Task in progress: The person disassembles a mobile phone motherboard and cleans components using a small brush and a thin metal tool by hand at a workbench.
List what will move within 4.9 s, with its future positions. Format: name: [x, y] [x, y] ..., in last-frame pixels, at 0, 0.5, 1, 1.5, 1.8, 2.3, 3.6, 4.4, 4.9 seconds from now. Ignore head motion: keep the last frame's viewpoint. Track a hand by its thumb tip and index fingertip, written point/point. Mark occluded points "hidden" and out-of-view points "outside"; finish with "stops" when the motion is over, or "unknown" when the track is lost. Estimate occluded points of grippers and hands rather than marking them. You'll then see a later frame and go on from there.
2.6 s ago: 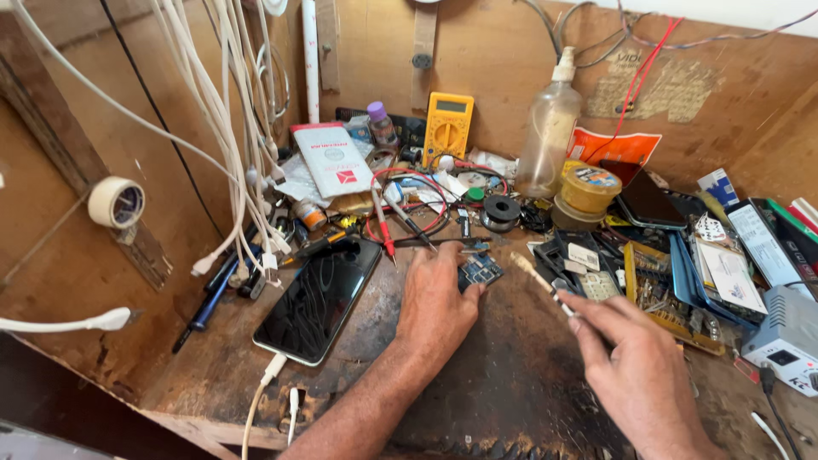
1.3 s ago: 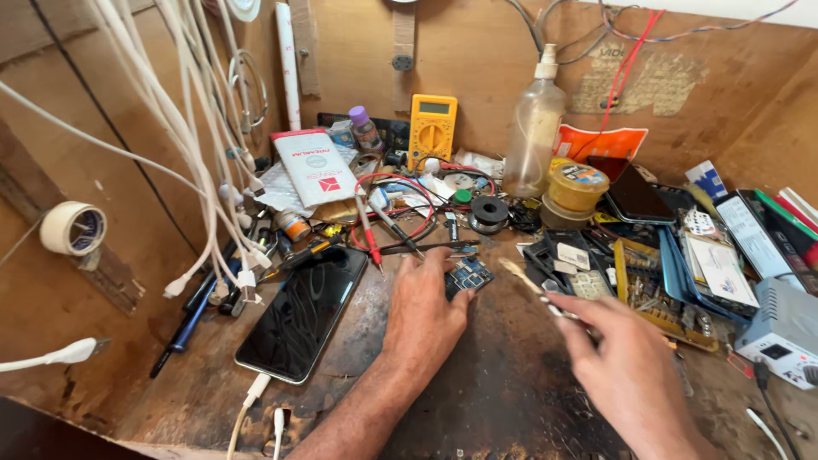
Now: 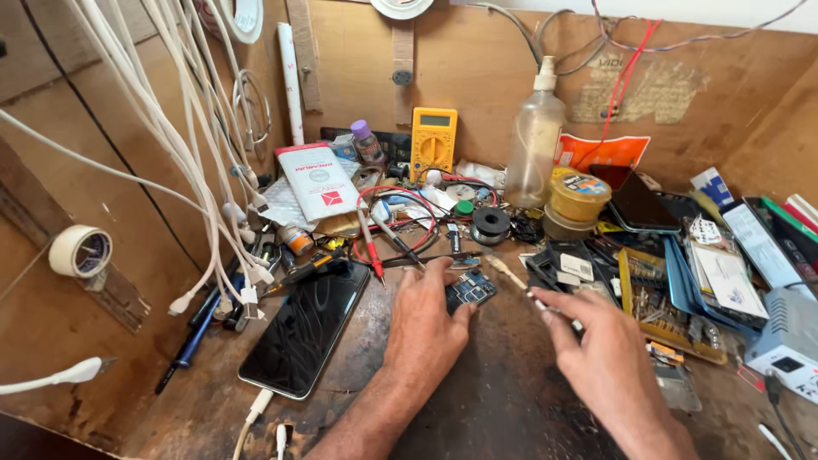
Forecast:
small toothbrush-style cleaning brush: [528, 291] [502, 294] [468, 304] [492, 293] [476, 302] [475, 302] [486, 320] [515, 316] [517, 308]
left hand: [469, 308]/[448, 263] [472, 309]/[444, 249] [449, 321]/[417, 265] [447, 324]/[417, 269] [447, 321]/[416, 267] [448, 323]/[403, 251] [458, 310]/[424, 236] [462, 302]/[438, 239] [459, 305]/[442, 250]
right hand: [548, 315]/[539, 292] [526, 316]/[517, 300] [496, 339]/[485, 313] [519, 319]/[508, 302] [502, 331]/[491, 305] [501, 327]/[491, 303] [507, 358]/[499, 328] [536, 357]/[525, 316] [538, 355]/[529, 315]

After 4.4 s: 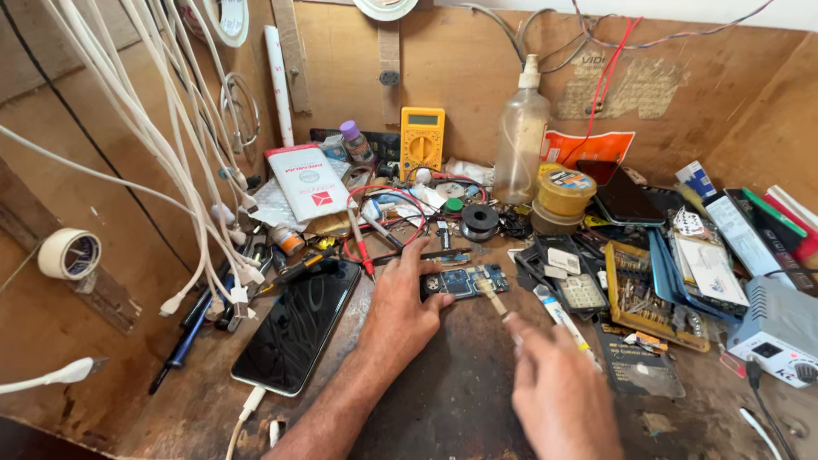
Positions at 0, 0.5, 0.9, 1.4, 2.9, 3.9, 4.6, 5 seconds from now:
small toothbrush-style cleaning brush: [501, 309] [502, 302] [506, 314] [498, 299] [537, 289] [521, 309] [518, 325] [516, 324]
left hand: [449, 297]/[425, 236] [447, 300]/[429, 247] [445, 295]/[427, 251] [446, 298]/[427, 254] [431, 304]/[433, 264] [454, 301]/[450, 269] [450, 303]/[443, 266] [450, 304]/[440, 266]
right hand: [521, 348]/[510, 309] [523, 346]/[514, 308] [530, 361]/[520, 326] [514, 344]/[507, 308] [551, 324]/[547, 289] [540, 334]/[535, 314] [534, 354]/[529, 318] [532, 359]/[532, 329]

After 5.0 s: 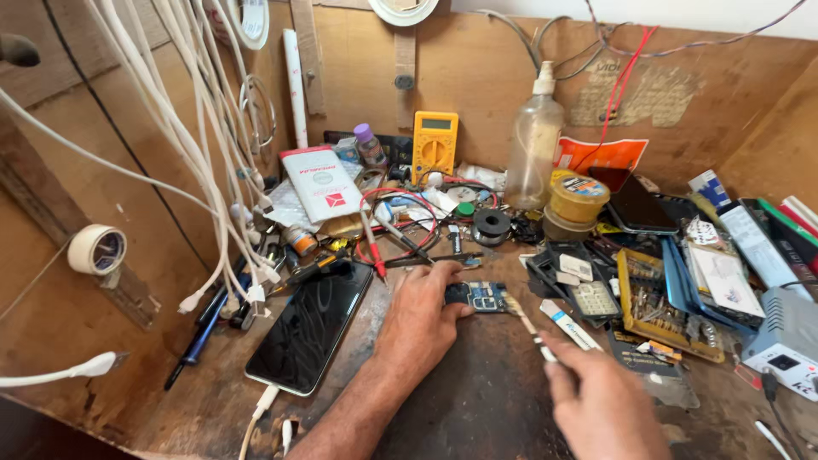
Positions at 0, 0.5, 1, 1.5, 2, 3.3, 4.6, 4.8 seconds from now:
small toothbrush-style cleaning brush: [532, 331] [550, 328] [493, 320] [472, 304] [501, 291] [475, 308] [492, 314] [491, 302]
left hand: [466, 309]/[457, 271] [475, 315]/[453, 266] [462, 321]/[436, 256] [462, 320]/[433, 255] [459, 322]/[433, 261] [462, 318]/[439, 267] stops
right hand: [548, 367]/[548, 337] [560, 362]/[562, 329] [514, 353]/[504, 315] [498, 337]/[482, 306] [516, 322]/[513, 301] [502, 346]/[489, 316] [509, 346]/[497, 309] [508, 330]/[497, 306]

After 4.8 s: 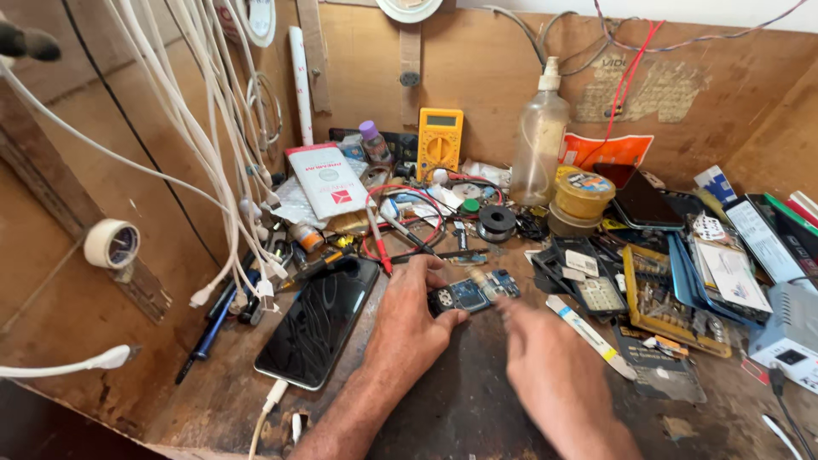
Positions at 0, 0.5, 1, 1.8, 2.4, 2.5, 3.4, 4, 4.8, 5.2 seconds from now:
small toothbrush-style cleaning brush: [495, 296] [468, 298] [488, 295] [487, 298] [492, 319] [510, 314] [509, 315] [528, 314] [563, 328] [521, 311]
right hand: [512, 324]/[500, 300] [490, 328]/[477, 302] [502, 321]/[491, 298] [507, 330]/[493, 303] [512, 356]/[502, 324] [527, 346]/[517, 318] [531, 352]/[518, 317] [546, 348]/[538, 313] [585, 366]/[577, 341] [536, 340]/[531, 317]

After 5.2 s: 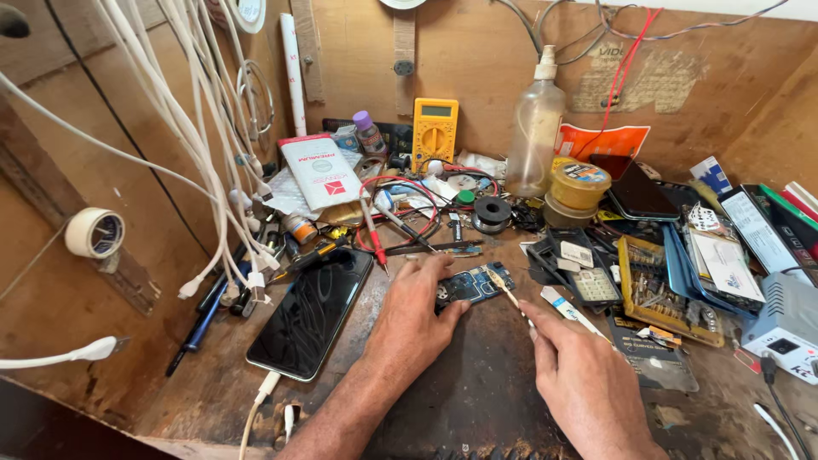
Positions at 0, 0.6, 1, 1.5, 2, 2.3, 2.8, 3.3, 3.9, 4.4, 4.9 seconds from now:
small toothbrush-style cleaning brush: [515, 302] [504, 283] [500, 288] [513, 276] [523, 281] [525, 286] [527, 271] [496, 283] [466, 297] [498, 306] [498, 300]
left hand: [465, 305]/[448, 258] [462, 306]/[448, 258] [464, 310]/[444, 253] [464, 308]/[442, 241] [462, 308]/[443, 243] [461, 310]/[441, 243] [460, 305]/[441, 241] [462, 310]/[431, 238] [462, 314]/[423, 229] [462, 310]/[428, 238] [464, 310]/[436, 243]
right hand: [530, 330]/[525, 308] [523, 312]/[512, 291] [518, 317]/[503, 290] [536, 301]/[520, 280] [544, 316]/[536, 297] [541, 309]/[535, 288] [542, 291]/[534, 271] [513, 306]/[504, 288] [484, 322]/[474, 299] [516, 340]/[507, 309] [516, 332]/[507, 302]

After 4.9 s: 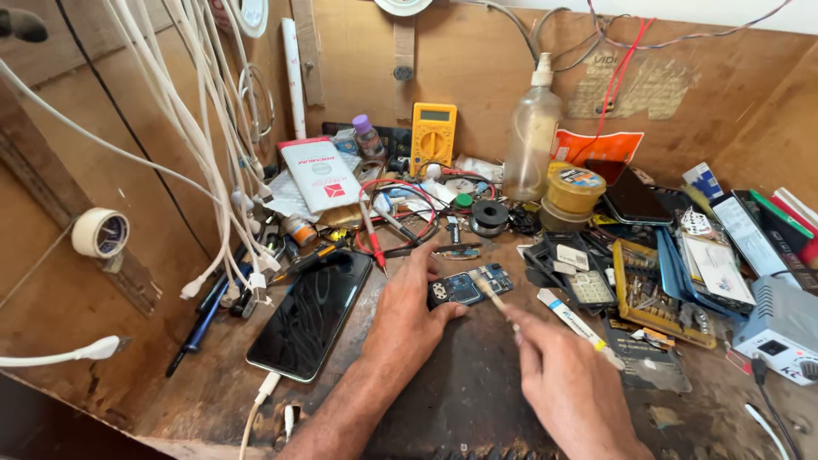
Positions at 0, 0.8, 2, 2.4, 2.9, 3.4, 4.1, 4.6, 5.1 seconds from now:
small toothbrush-style cleaning brush: [497, 302] [538, 303] [556, 271] [544, 285] [515, 296] [527, 297] [531, 305] [507, 296] [495, 310]
left hand: [464, 311]/[436, 245] [473, 314]/[472, 271] [444, 258]/[451, 254] [473, 302]/[466, 270] [482, 316]/[465, 259] [476, 309]/[459, 257] [477, 310]/[457, 258] [477, 313]/[458, 258] [477, 311]/[455, 251]
right hand: [515, 333]/[506, 304] [550, 330]/[548, 307] [560, 307]/[568, 273] [554, 315]/[555, 279] [536, 332]/[525, 304] [544, 332]/[537, 305] [551, 342]/[543, 323] [521, 329]/[514, 303] [519, 349]/[509, 315]

